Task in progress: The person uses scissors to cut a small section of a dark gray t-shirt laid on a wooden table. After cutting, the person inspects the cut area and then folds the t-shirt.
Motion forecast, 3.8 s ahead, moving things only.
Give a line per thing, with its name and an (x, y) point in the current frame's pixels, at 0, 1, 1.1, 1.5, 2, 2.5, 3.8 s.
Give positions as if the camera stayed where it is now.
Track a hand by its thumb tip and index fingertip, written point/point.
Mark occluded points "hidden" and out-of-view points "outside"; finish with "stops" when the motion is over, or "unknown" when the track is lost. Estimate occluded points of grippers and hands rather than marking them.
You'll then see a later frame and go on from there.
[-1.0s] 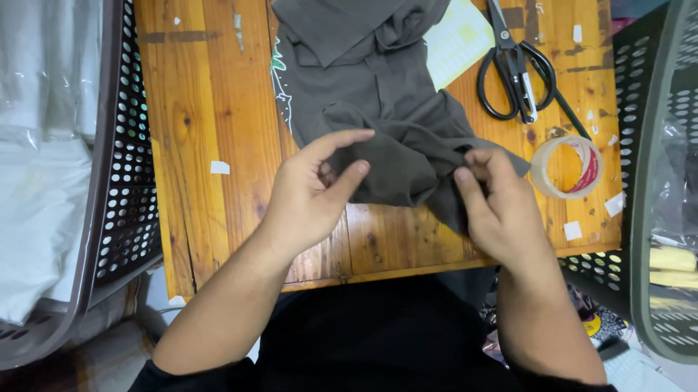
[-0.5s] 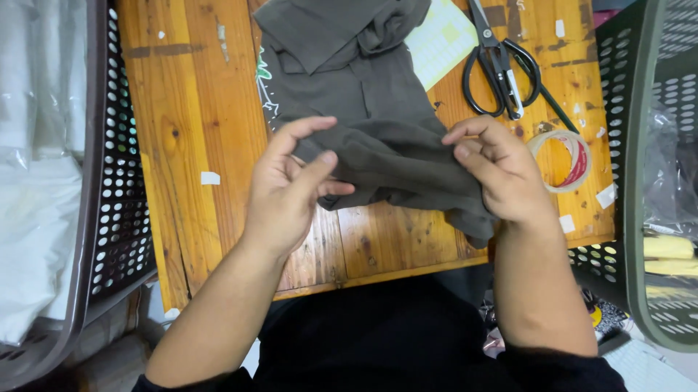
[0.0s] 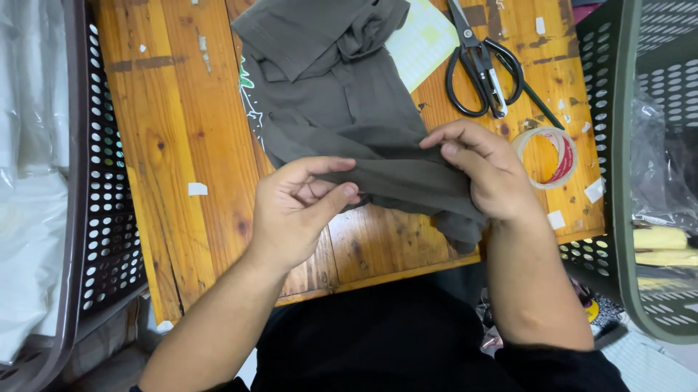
dark gray t-shirt: (349, 120) (338, 112) (337, 112) (341, 126) (334, 129) (335, 130) (332, 136)
large black-handled scissors: (476, 57) (476, 57) (476, 57) (476, 57) (476, 57) (476, 57) (463, 236)
small silver and black thread snips: (494, 88) (494, 88) (494, 88) (494, 88) (490, 90) (433, 131) (420, 134)
left hand: (354, 189)/(351, 159) (370, 199)/(371, 169) (361, 195)/(366, 170) (368, 195)/(373, 175) (365, 197)/(365, 175) (370, 200)/(371, 172) (371, 201)/(353, 159)
right hand: (446, 145)/(428, 137) (380, 202)/(380, 200) (388, 200)/(391, 194) (480, 88)/(495, 64) (482, 97)/(505, 53) (433, 146)/(428, 110) (445, 255)/(459, 200)

